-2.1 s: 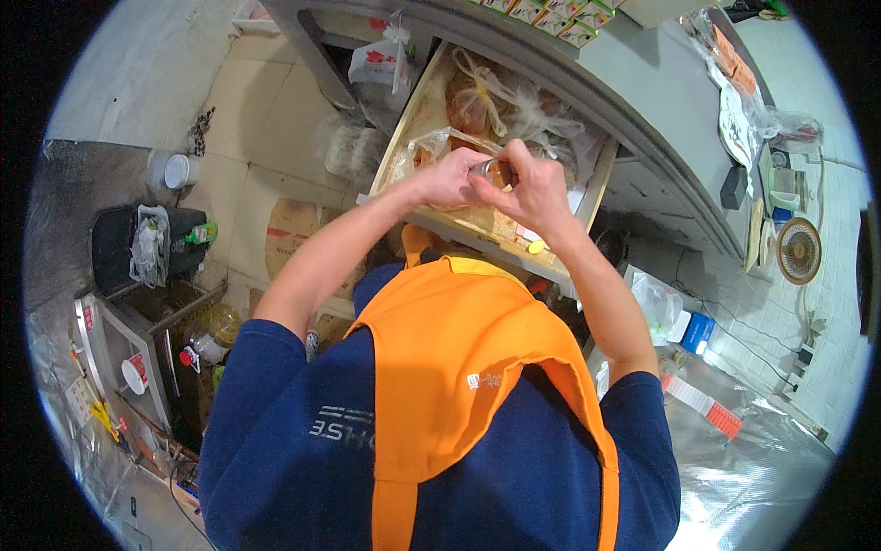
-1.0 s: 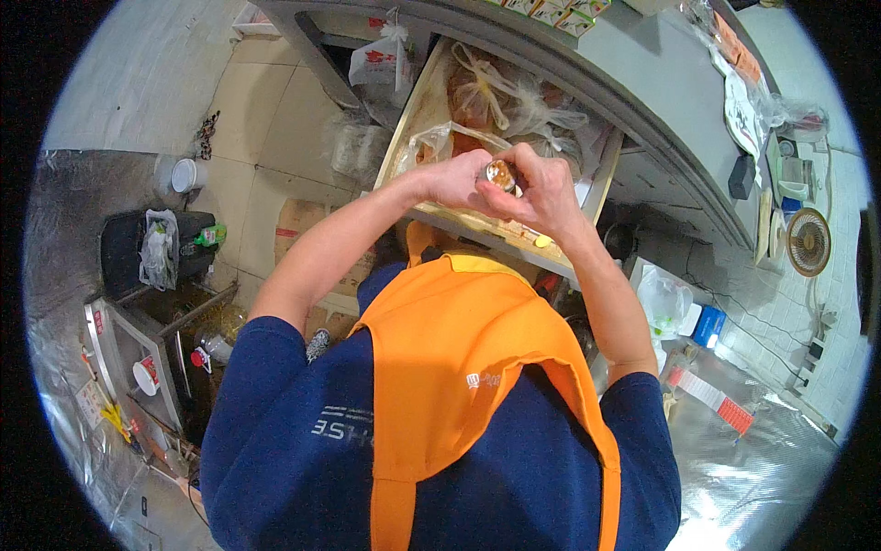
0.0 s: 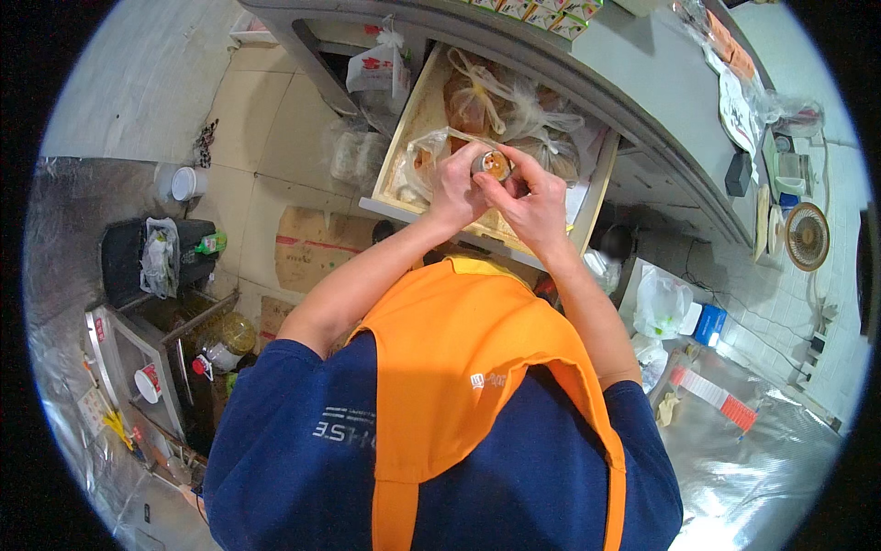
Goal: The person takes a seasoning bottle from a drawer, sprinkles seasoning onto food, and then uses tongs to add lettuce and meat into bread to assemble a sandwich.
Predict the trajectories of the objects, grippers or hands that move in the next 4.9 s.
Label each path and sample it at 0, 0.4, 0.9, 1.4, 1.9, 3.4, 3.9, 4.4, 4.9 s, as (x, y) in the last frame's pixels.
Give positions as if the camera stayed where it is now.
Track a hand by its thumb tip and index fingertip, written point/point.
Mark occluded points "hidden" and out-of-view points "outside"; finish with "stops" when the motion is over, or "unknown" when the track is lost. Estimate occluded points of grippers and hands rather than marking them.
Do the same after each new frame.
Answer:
small glass seasoning bottle: (493, 167) (493, 167) (492, 166) (494, 173) (587, 330) hidden hidden hidden hidden
clear plastic bag of chili powder: (429, 160) (429, 160) (429, 160) (429, 160) (429, 160) (429, 160) (448, 169) (462, 186) (458, 180)
left hand: (506, 180)/(494, 158) (505, 175)/(499, 157) (502, 171)/(494, 161) (476, 187)/(465, 151) (505, 205)/(512, 161) (548, 322)/(559, 281) (397, 161)/(383, 154) (467, 176)/(468, 148) (460, 152)/(465, 142)
right hand: (480, 180)/(500, 151) (482, 176)/(502, 154) (482, 175)/(503, 154) (478, 180)/(507, 163) (586, 339)/(597, 343) (634, 363)/(633, 361) (494, 179)/(508, 172) (482, 179)/(476, 167) (481, 177)/(485, 167)

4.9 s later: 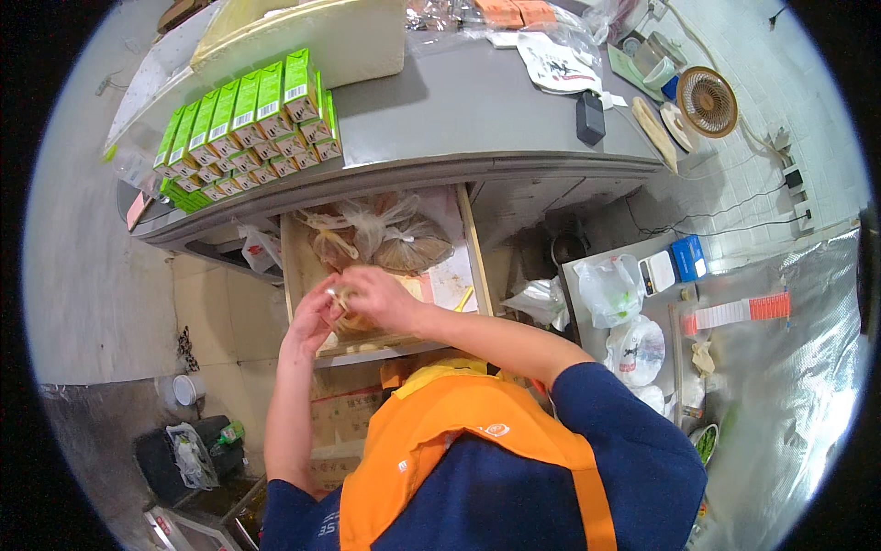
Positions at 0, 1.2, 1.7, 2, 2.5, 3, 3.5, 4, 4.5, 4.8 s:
clear plastic bag of chili powder: (350, 311) (371, 289) hidden hidden hidden hidden hidden hidden hidden hidden
wooden drawer with gray front: (385, 275) (385, 268) (383, 214) (387, 208) (387, 208) (387, 208) hidden hidden hidden hidden
left hand: (337, 290)/(341, 278) (277, 338)/(291, 341) (302, 225)/(338, 213) (351, 226)/(378, 225) (527, 304)/(543, 337) (499, 320)/(500, 332) (592, 390)/(586, 387) (616, 404)/(610, 403) (628, 438)/(628, 432) (620, 467)/(604, 482)
right hand: (351, 305)/(350, 296) (519, 277)/(503, 284) (478, 268)/(474, 266) (502, 333)/(507, 322) (520, 402)/(528, 392) (507, 458)/(503, 461) (495, 461)/(490, 463) (485, 468)/(480, 470) (540, 484)/(537, 485) (618, 473)/(628, 482)

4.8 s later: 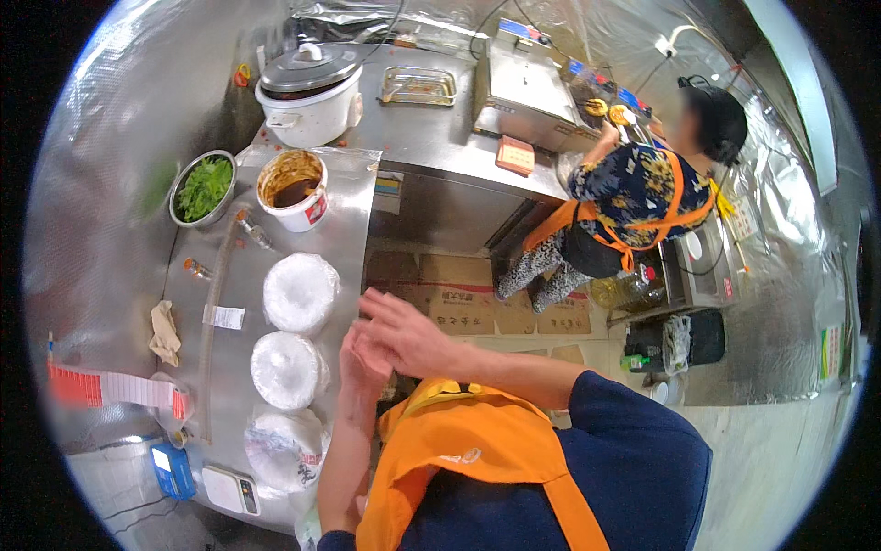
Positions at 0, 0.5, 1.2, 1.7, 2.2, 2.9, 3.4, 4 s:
left hand: (353, 324)/(382, 314) (378, 286)/(412, 280) (391, 266)/(405, 266) (390, 278)/(398, 282) (396, 312)/(394, 316) (388, 426)/(388, 430) (373, 393)/(371, 395) (375, 339)/(372, 340)
right hand: (379, 350)/(367, 324) (410, 327)/(395, 297) (514, 277)/(517, 279) (510, 318)/(515, 323) (504, 297)/(511, 300) (489, 293)/(491, 298) (478, 297)/(480, 300) (504, 312)/(503, 312)

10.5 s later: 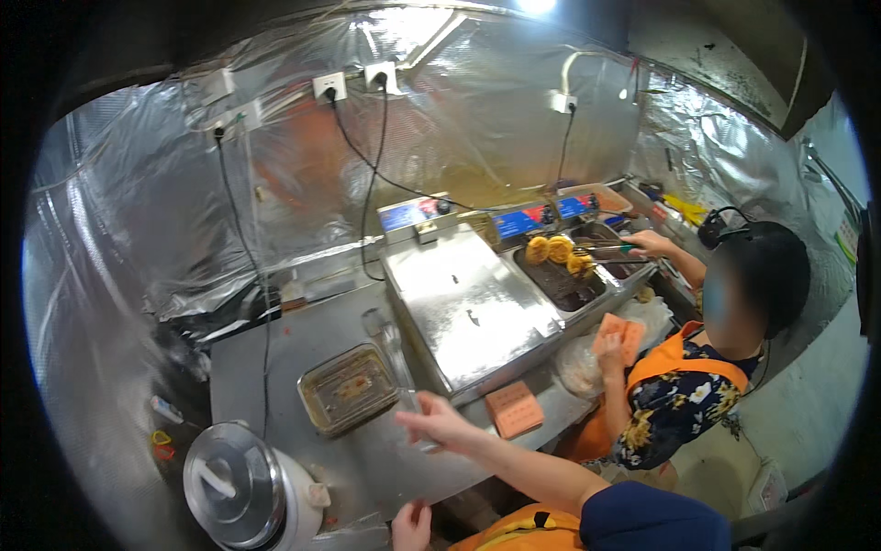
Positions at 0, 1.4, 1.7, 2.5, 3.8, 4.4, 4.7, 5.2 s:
steel tongs: (399, 372) (565, 243) (508, 406) (479, 457) (486, 487) (576, 315) (580, 237) (575, 245)
round fried flatbread: (538, 249) (544, 228) (470, 394) (445, 444) (454, 483) hidden hidden hidden
orange paper sleeve: (513, 409) (456, 454) (431, 435) (447, 450) (452, 484) (413, 477) (402, 471) (402, 471)
left hand: (426, 509)/(422, 497) (448, 458)/(448, 457) (419, 448)/(417, 444) (460, 463)/(423, 417) (450, 495)/(441, 457) (425, 492)/(406, 453) (511, 429)/(509, 416) (515, 417)/(513, 412)
right hand: (400, 405)/(402, 407) (566, 267)/(566, 274) (544, 434)/(529, 426) (516, 483)/(503, 457) (512, 508)/(533, 509) (571, 336)/(584, 318) (588, 251)/(588, 249) (580, 267)/(585, 268)

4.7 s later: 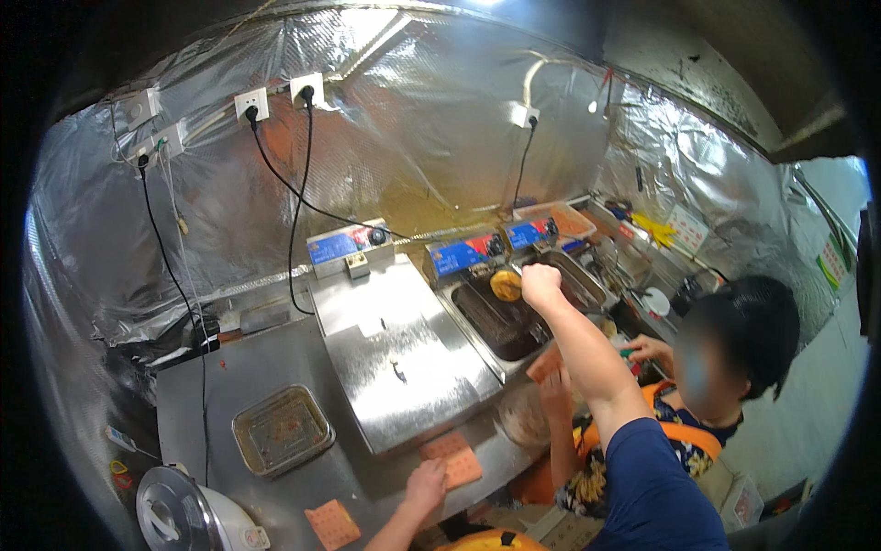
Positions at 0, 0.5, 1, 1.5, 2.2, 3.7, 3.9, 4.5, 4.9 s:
steel tongs: (516, 273) (506, 286) (479, 490) (436, 536) (428, 536) outside (393, 513) (283, 454) (283, 454)
orange paper sleeve: (332, 523) (332, 523) (332, 523) (332, 523) (332, 523) (332, 523) (332, 523) (332, 523) (348, 542)
round fried flatbread: (507, 285) (492, 265) (443, 457) (402, 507) (383, 499) (357, 538) (319, 543) outside (327, 509)
orange paper sleeve: (453, 460) (456, 460) (409, 503) (366, 510) (381, 509) (356, 545) outside outside (324, 525)
left hand: (446, 479)/(444, 465) (452, 463)/(451, 458) (395, 504)/(395, 500) (359, 510)/(360, 505) (404, 513)/(355, 472) outside/(350, 515) outside/(305, 534) outside (348, 533)/(318, 506)
right hand: (529, 284)/(529, 282) (518, 306)/(525, 305) (504, 519)/(500, 500) outside/(470, 539) outside/(452, 531) outside/(439, 545) (420, 545)/(417, 508) (355, 503)/(357, 492) (354, 541)/(350, 528)

